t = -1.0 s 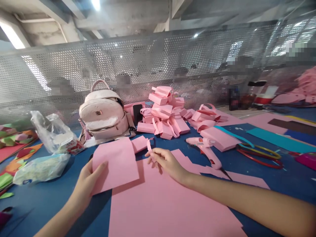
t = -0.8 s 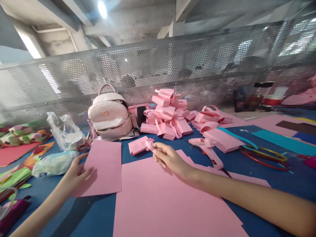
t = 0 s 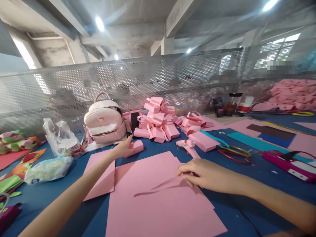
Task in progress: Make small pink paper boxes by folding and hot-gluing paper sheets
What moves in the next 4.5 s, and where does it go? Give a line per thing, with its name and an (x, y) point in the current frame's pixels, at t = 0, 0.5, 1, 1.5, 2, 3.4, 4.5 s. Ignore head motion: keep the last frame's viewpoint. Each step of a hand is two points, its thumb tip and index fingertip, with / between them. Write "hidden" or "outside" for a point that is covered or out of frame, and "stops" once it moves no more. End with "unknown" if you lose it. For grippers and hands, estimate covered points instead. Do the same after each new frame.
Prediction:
pink paper sheet: (101, 175) (101, 175) (101, 175) (101, 175) (101, 175) (128, 192) (148, 179)
narrow pink paper strip: (165, 183) (148, 168) (144, 131) (136, 147) hidden (139, 156) (139, 156)
small pink paper box: (134, 149) (128, 145) (131, 147) (138, 143) stops
left hand: (136, 143)/(135, 139) (126, 141)/(128, 142) (125, 145)/(124, 140) (106, 160)/(117, 158) (103, 161)/(114, 157) (109, 162)/(114, 166) (141, 176)/(146, 173)
right hand: (183, 174)/(180, 182) (167, 165)/(166, 170) (149, 128)/(144, 128) (153, 159)/(142, 156) (144, 168)/(134, 160) (152, 148)/(151, 154) (161, 173)/(149, 167)

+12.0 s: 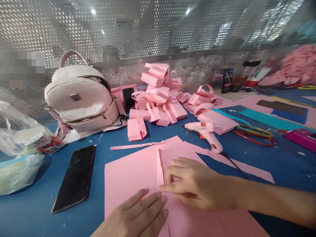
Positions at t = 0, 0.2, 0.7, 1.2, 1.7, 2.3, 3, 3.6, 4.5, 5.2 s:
pink paper sheet: (179, 207) (177, 202) (181, 195) (178, 209) (158, 205) (157, 201) (161, 205) (158, 200) (156, 195) (165, 206)
left hand: (156, 227)/(167, 211) (157, 225)/(166, 211) (159, 228)/(168, 215) (155, 218)/(157, 215) (142, 207)/(158, 191) (135, 202)/(154, 183) (135, 175)/(138, 173) (133, 173)/(139, 175) (135, 176)/(140, 175) (131, 183)/(141, 177)
right hand: (173, 189)/(160, 188) (168, 187)/(156, 183) (163, 152)/(156, 152) unknown

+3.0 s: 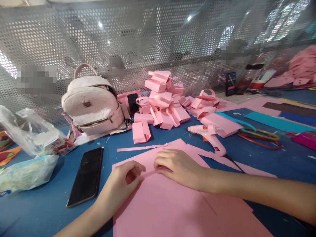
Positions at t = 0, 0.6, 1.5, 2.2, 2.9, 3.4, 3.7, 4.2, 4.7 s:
pink paper sheet: (165, 204) (163, 200) (160, 194) (169, 205) (154, 234) (152, 229) (168, 232) (162, 231) (156, 224)
left hand: (141, 176)/(143, 174) (138, 174)/(144, 176) (141, 174)/(146, 175) (137, 182)/(146, 177) (141, 188)/(141, 199) (141, 190)/(151, 203) (150, 206)/(153, 221) (152, 200)/(143, 213) (145, 189)/(132, 204)
right hand: (159, 167)/(161, 172) (154, 165)/(155, 170) (167, 175)/(163, 165) (172, 166)/(170, 162) (155, 182)/(154, 184) (145, 165)/(150, 161) (158, 170)/(161, 165) (156, 178)/(157, 184) (154, 168)/(155, 176)

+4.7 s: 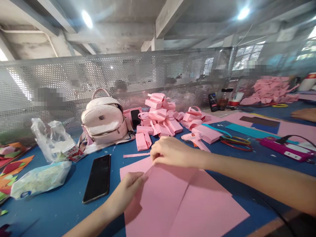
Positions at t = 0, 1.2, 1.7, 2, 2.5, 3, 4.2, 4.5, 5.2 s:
pink paper sheet: (159, 197) (173, 194) (172, 184) (168, 187) (164, 195) (166, 191) (171, 193) (170, 193) (170, 190)
left hand: (150, 173)/(141, 189) (151, 177)/(139, 191) (151, 188)/(153, 182) (144, 177)/(149, 168) (143, 171)/(146, 176) (140, 175)/(141, 180) (137, 191)/(144, 185) unknown
right hand: (155, 161)/(157, 166) (190, 163)/(193, 165) (180, 156)/(176, 153) (178, 166)/(172, 161) (169, 173)/(171, 172) (166, 166)/(167, 170) (192, 169)/(187, 173) (175, 162)/(180, 162) (171, 160)/(171, 163)

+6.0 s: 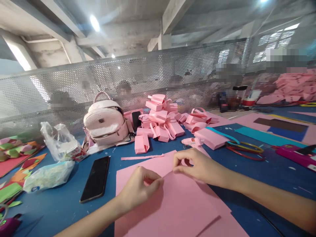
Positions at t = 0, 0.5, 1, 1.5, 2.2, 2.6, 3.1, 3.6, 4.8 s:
pink paper sheet: (180, 205) (181, 205) (173, 203) (180, 222) (170, 216) (173, 213) (173, 207) (174, 190) (175, 200)
left hand: (161, 179)/(149, 188) (144, 194)/(137, 210) (135, 182)/(135, 197) (147, 188)/(148, 200) (131, 196)/(131, 211) (138, 185)/(138, 194) (154, 177)/(156, 183) (131, 172)/(130, 178) (160, 198)/(148, 193)
right hand: (173, 169)/(178, 174) (186, 164)/(193, 169) (184, 165)/(188, 170) (157, 188)/(159, 191) (190, 164)/(193, 170) (177, 177)/(177, 181) (169, 175)/(172, 180) (179, 162)/(185, 167) (163, 157)/(168, 159)

